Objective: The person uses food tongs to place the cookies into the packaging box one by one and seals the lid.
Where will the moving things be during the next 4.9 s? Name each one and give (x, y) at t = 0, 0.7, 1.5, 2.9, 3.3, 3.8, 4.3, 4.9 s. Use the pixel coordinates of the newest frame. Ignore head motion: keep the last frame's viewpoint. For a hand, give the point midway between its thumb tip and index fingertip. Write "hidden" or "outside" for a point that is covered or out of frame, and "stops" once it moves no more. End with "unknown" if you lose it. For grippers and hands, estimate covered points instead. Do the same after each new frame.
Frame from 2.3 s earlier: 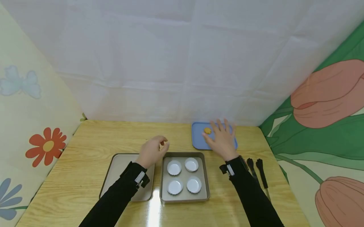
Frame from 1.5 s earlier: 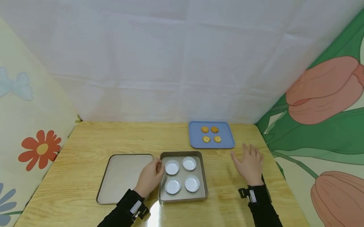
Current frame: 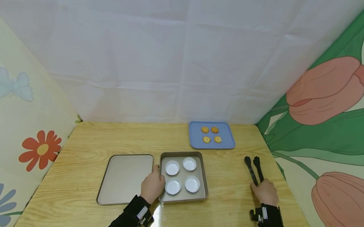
black-tipped metal tongs: (259, 180) (261, 175) (237, 148) (229, 146) (231, 144) (220, 151) (208, 167) (208, 169)
pale yellow swirl cookie: (218, 139) (218, 139) (218, 139) (218, 138) (220, 134) (201, 137) (189, 158) (189, 163)
right hand: (253, 186) (256, 177) (232, 148) (225, 150) (228, 148) (216, 153) (204, 169) (202, 169)

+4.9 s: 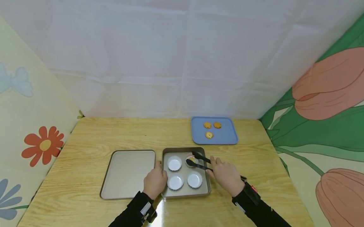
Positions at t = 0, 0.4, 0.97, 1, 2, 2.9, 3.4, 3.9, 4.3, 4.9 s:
black-tipped metal tongs: (210, 166) (211, 166) (220, 149) (222, 147) (229, 129) (228, 128) (228, 128) (230, 129) (226, 139) (215, 178)
golden brown cookie: (217, 125) (217, 125) (217, 125) (217, 125) (217, 125) (219, 124) (219, 124) (220, 123) (208, 126) (194, 173)
right hand: (204, 166) (204, 166) (215, 148) (216, 146) (225, 131) (224, 129) (224, 131) (227, 133) (220, 139) (210, 180)

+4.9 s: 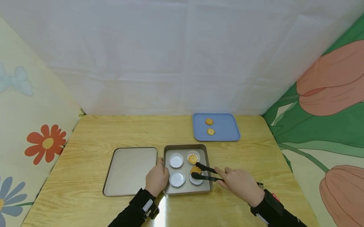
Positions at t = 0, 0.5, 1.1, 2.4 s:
black-tipped metal tongs: (217, 175) (217, 178) (217, 179) (224, 124)
right hand: (212, 178) (210, 181) (210, 180) (219, 124)

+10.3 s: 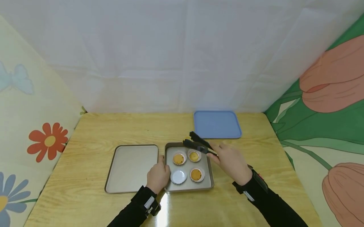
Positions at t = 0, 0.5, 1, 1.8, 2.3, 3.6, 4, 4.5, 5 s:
black-tipped metal tongs: (209, 149) (200, 175) (200, 178) (201, 178) (201, 177) (278, 144) (277, 155) (274, 163) (274, 166)
pale yellow swirl cookie: (189, 139) (179, 171) (180, 174) stops
right hand: (204, 151) (194, 178) (193, 180) (193, 178) (194, 179) (274, 139) (273, 151) (270, 160) (270, 162)

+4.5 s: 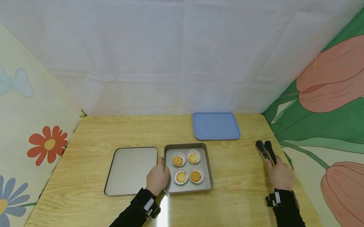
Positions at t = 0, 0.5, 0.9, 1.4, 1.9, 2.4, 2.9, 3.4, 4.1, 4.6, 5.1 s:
black-tipped metal tongs: (272, 163) (272, 166) (271, 167) (271, 166) (271, 167) (273, 171) stops
square metal box lid: (132, 171) (132, 171) (132, 171) (132, 171) (132, 171) (132, 171) (132, 171) (132, 171) (132, 168) (147, 141) (181, 141)
left hand: (159, 164) (159, 163) (159, 164) (159, 163) (159, 163) (159, 163) (153, 162) (150, 173) (148, 168) (147, 153) (172, 161)
right hand: (269, 160) (269, 162) (267, 163) (267, 164) (269, 163) (236, 158) (211, 167) (208, 170) (209, 171) (209, 168) (201, 153)

